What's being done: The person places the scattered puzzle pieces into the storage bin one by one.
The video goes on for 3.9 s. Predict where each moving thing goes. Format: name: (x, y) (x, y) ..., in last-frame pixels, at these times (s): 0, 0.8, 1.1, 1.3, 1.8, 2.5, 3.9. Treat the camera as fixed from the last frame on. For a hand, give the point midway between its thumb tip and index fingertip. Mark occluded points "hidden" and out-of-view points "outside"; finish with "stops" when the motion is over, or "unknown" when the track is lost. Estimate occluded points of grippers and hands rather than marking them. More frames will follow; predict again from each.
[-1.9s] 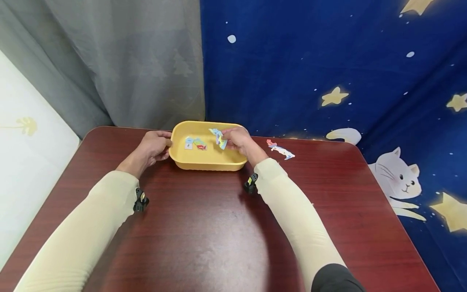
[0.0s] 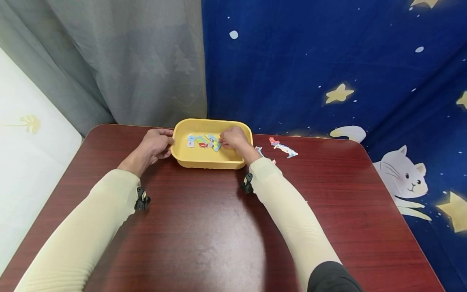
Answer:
right hand: (216, 137) (233, 125) (242, 126) (248, 126) (262, 131) (272, 137) (269, 143)

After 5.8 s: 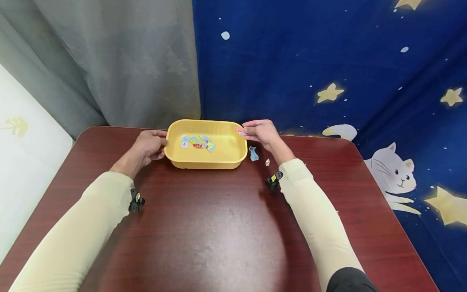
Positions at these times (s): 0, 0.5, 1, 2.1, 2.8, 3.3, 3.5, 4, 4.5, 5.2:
red puzzle piece: (242, 131) (230, 131) (223, 133) (216, 139) stops
right hand: (239, 127) (228, 128) (221, 130) (215, 137) (216, 135) (219, 134) (218, 130) (228, 121) (238, 123) (249, 137)

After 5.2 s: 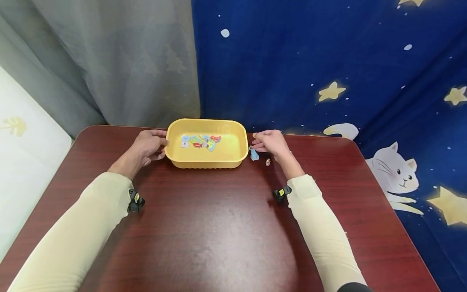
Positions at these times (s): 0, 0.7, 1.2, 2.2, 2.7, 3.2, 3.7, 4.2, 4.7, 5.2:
light blue dress-shaped puzzle piece: (254, 154) (254, 154) (254, 155) (257, 150) (263, 145) (256, 138) (245, 136) (235, 138) (229, 138) (223, 141)
right hand: (249, 136) (250, 149) (250, 152) (253, 143) (257, 136) (255, 130) (246, 129) (237, 131) (230, 131) (222, 134)

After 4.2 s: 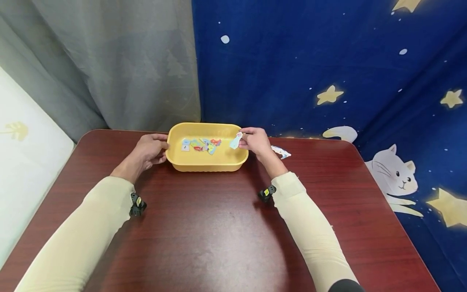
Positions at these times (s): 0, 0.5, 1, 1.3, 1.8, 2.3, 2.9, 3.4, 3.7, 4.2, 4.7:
light blue dress-shaped puzzle piece: (236, 141) (229, 141) (223, 143) (220, 146) stops
right hand: (237, 133) (230, 134) (223, 137) (222, 143) (224, 141) (222, 140) (223, 140) (230, 127) (240, 125) (254, 129) (260, 145)

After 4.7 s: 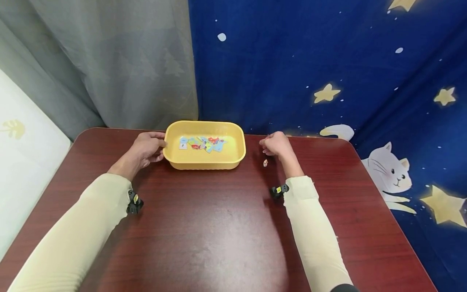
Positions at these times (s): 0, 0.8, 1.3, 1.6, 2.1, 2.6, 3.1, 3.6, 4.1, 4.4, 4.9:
tiny pink and white puzzle piece: (265, 163) (265, 164) (264, 165) (264, 165) (265, 157) (262, 142) (249, 133) (235, 136) (229, 141) (225, 143) hidden
right hand: (258, 144) (261, 163) (262, 165) (262, 165) (261, 154) (258, 137) (245, 128) (230, 134) (225, 137) (222, 140) (222, 142)

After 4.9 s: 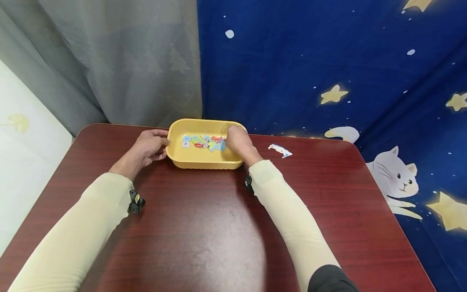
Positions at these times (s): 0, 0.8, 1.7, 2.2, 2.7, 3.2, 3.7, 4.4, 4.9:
right hand: (226, 141) (225, 141) (225, 141) (237, 131) (254, 127) (272, 136) (281, 145) (281, 156) (283, 160)

